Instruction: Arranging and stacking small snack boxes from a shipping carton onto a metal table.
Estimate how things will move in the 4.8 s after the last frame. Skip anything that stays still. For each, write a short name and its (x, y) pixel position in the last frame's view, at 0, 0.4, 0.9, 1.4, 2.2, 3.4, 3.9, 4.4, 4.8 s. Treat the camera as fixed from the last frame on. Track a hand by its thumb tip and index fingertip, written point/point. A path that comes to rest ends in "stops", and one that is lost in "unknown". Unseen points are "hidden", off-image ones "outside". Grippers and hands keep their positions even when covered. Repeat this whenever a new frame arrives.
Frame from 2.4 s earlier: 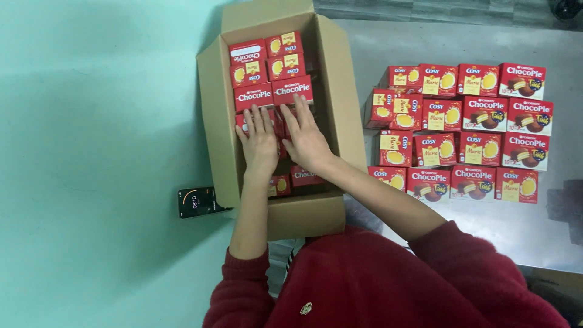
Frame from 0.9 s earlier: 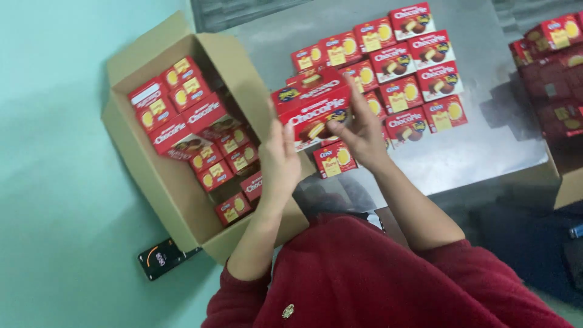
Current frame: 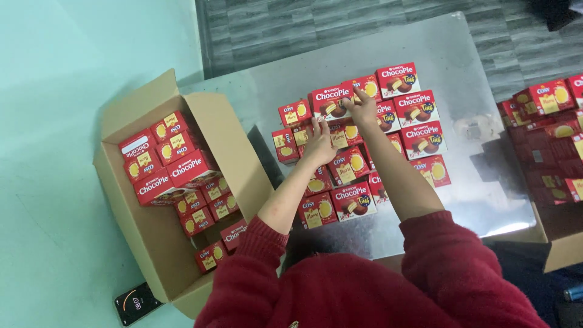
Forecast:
red ChocoPie box: (189, 169) (189, 169) (189, 169) (189, 169) (170, 186) (329, 138) (315, 135) (319, 137) (319, 137)
left hand: (337, 151)/(323, 123) (337, 153)/(327, 124) (231, 181)/(205, 153) (202, 204)/(167, 177) (145, 194)/(147, 177) (315, 170)/(310, 139) (306, 174)/(305, 144) (309, 166)/(304, 132) (198, 186)/(169, 160)
right hand: (343, 97)/(356, 84) (343, 104)/(349, 88) (243, 159)/(229, 133) (211, 197)/(182, 162) (195, 200)/(173, 203) (336, 136)/(348, 129) (332, 139)/(339, 131) (320, 144)/(330, 121) (215, 182)/(211, 157)

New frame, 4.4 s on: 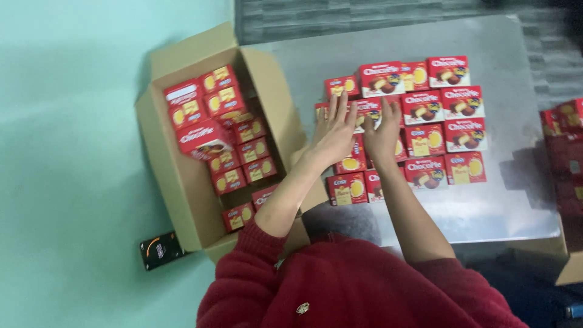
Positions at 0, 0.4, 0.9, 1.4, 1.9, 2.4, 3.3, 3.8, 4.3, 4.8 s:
red ChocoPie box: (200, 137) (200, 137) (201, 134) (200, 139) (218, 134) (214, 131) (225, 135) (234, 130) (417, 100) (405, 119)
left hand: (352, 139)/(355, 105) (243, 142)/(221, 110) (224, 146)/(203, 122) (215, 139)/(207, 121) (216, 130)/(195, 128) (184, 129)/(176, 126) (203, 138)/(186, 117) (215, 134)/(163, 110) (372, 145)/(386, 104) (364, 157)/(384, 128)
right hand: (367, 120)/(382, 98) (266, 137)/(269, 110) (245, 146)/(236, 119) (245, 146)/(238, 123) (241, 143)/(244, 110) (227, 137)/(237, 112) (229, 133)/(243, 98) (242, 140)/(256, 98) (421, 108)/(463, 99) (420, 125)/(436, 127)

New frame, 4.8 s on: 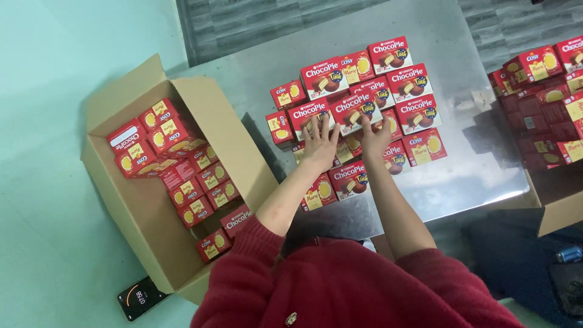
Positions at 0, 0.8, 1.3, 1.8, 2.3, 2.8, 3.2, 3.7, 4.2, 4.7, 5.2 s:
red ChocoPie box: (237, 221) (237, 221) (237, 221) (244, 215) (172, 220) (167, 223) (190, 198) (309, 116) (386, 78) (370, 61) (364, 58)
left hand: (325, 158)/(338, 125) (304, 167)/(303, 130) (238, 219)/(231, 206) (244, 219)/(236, 204) (194, 229)/(171, 206) (189, 228)/(128, 216) (201, 219)/(158, 200) (303, 145)/(277, 109) (366, 86)/(359, 51) (366, 102)/(367, 78) (322, 121)/(324, 95)
right hand: (373, 114)/(390, 112) (310, 138)/(314, 113) (200, 208)/(186, 196) (204, 204)/(194, 194) (184, 218)/(184, 178) (192, 215)/(185, 175) (222, 207)/(218, 161) (316, 141)/(338, 108) (400, 72)/(400, 69) (384, 61)/(392, 56) (381, 66)/(387, 48)

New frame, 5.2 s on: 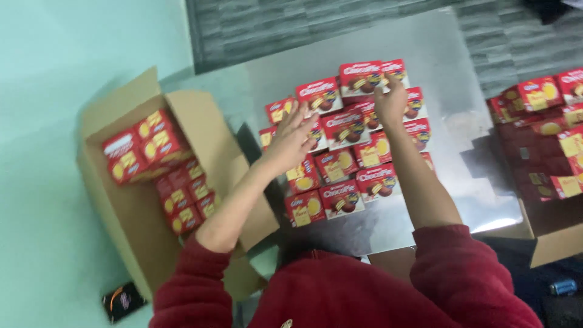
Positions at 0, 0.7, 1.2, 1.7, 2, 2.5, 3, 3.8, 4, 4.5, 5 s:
red Cosy Marie biscuit box: (198, 256) (201, 255) (206, 239) (158, 226) (156, 217) (162, 208) (265, 160) (388, 125) (383, 124) stops
left hand: (314, 142)/(317, 117) (215, 243)/(208, 230) (210, 250)/(212, 226) (172, 240)/(159, 221) (190, 240)/(107, 217) (188, 233)/(117, 210) (256, 201)/(242, 170) (339, 165)/(347, 117) (335, 161)/(341, 120) (319, 150)/(341, 120) (323, 149)/(329, 112)
right hand: (378, 88)/(385, 71) (187, 226)/(178, 218) (197, 216)/(192, 207) (169, 198)/(175, 193) (184, 202)/(176, 181) (192, 203)/(187, 172) (276, 161)/(300, 119) (398, 124)/(403, 116) (386, 102)/(397, 93) (352, 97)/(352, 69) (348, 78)/(345, 59)

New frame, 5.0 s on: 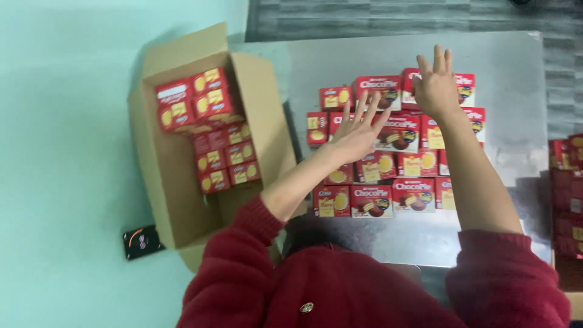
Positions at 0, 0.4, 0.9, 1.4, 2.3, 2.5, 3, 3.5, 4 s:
red Cosy Marie biscuit box: (212, 102) (212, 102) (211, 100) (198, 133) (228, 156) (281, 159) (340, 169) (337, 165) (326, 173)
left hand: (372, 146)/(390, 108) (244, 131)/(218, 99) (211, 133)/(195, 120) (212, 144)/(191, 120) (215, 144)/(199, 107) (285, 154)/(257, 96) (334, 167)/(332, 147) (323, 187)/(335, 175) (263, 129)/(273, 108)
right hand: (418, 78)/(420, 56) (266, 114)/(261, 85) (231, 121)/(210, 90) (212, 144)/(190, 113) (251, 171)/(258, 137) (286, 173)/(305, 127) (343, 170)/(345, 177) (338, 182)/(362, 165) (318, 172)/(331, 150)

